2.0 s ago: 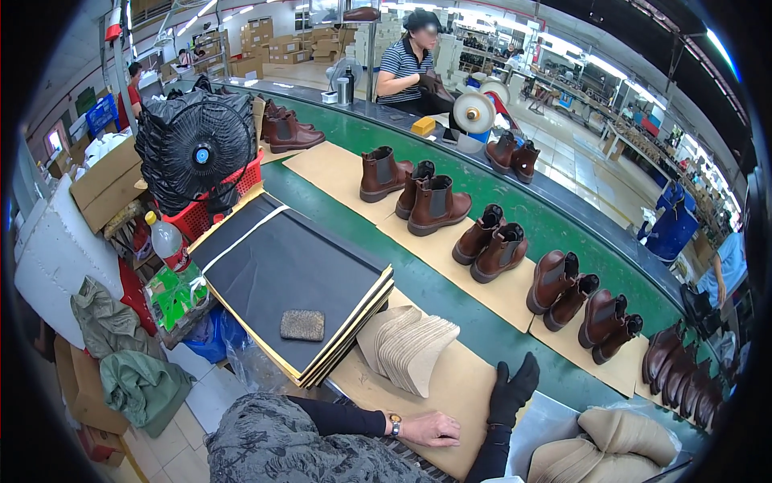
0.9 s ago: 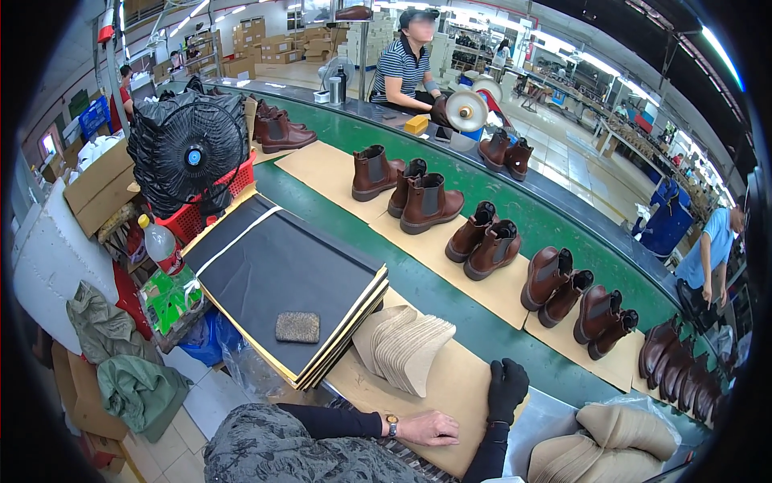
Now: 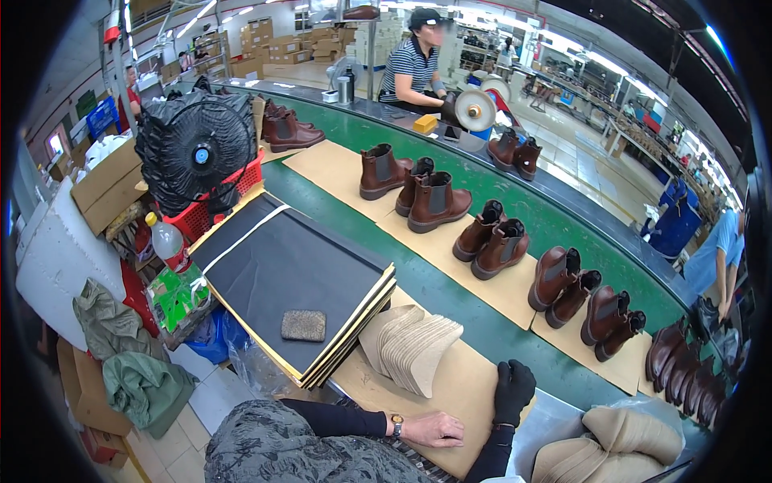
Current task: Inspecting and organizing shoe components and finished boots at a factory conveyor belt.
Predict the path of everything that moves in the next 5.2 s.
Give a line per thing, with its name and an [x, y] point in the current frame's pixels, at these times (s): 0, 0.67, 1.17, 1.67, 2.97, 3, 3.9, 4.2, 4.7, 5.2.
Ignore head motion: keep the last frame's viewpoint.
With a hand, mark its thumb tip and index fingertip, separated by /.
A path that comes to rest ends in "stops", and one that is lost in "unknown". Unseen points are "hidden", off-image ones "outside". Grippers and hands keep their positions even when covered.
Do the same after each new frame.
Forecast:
tan cardboard sheet: [589, 336] [589, 336] [589, 336] [589, 336] [589, 336] [589, 336] [589, 336] [592, 342] [587, 332] [589, 318]
left hand: [461, 446]/[452, 439] [468, 443]/[459, 436] [470, 442]/[464, 435] [468, 439]/[462, 435] [440, 435]/[437, 433] [441, 433]/[438, 431] [449, 449]/[447, 445] stops
right hand: [504, 367]/[512, 365] [512, 366]/[516, 365] [513, 364]/[516, 364] [506, 368]/[527, 350] [492, 360]/[499, 361] [492, 360]/[499, 361] [575, 363]/[583, 361] [577, 360]/[590, 359] [559, 345]/[571, 353] [560, 324]/[566, 325]

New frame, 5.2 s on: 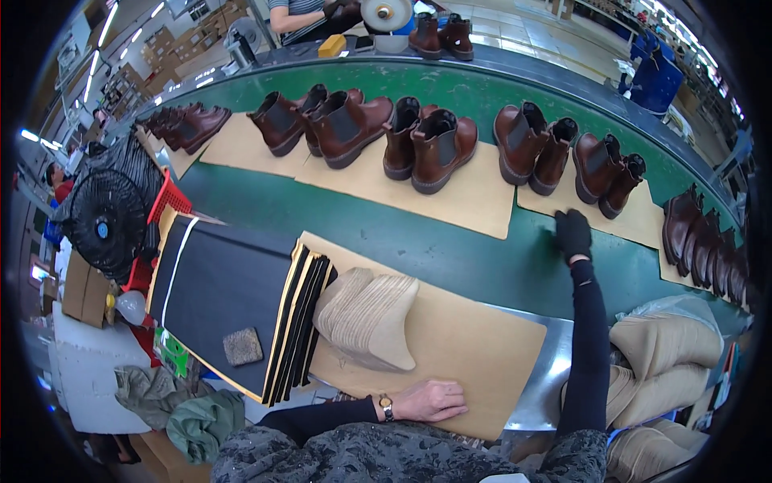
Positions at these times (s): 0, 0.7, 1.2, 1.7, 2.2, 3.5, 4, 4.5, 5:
long tan cardboard sheet: [408, 184] [405, 180] [403, 148] [413, 138] stops
left hand: [463, 410]/[459, 406] [473, 413]/[466, 408] [474, 412]/[470, 406] [466, 407]/[460, 402] [458, 402]/[451, 399] stops
right hand: [556, 218]/[564, 216] [386, 209]/[370, 198] [403, 176]/[393, 161] [485, 258]/[488, 240] [508, 274]/[515, 263] stops

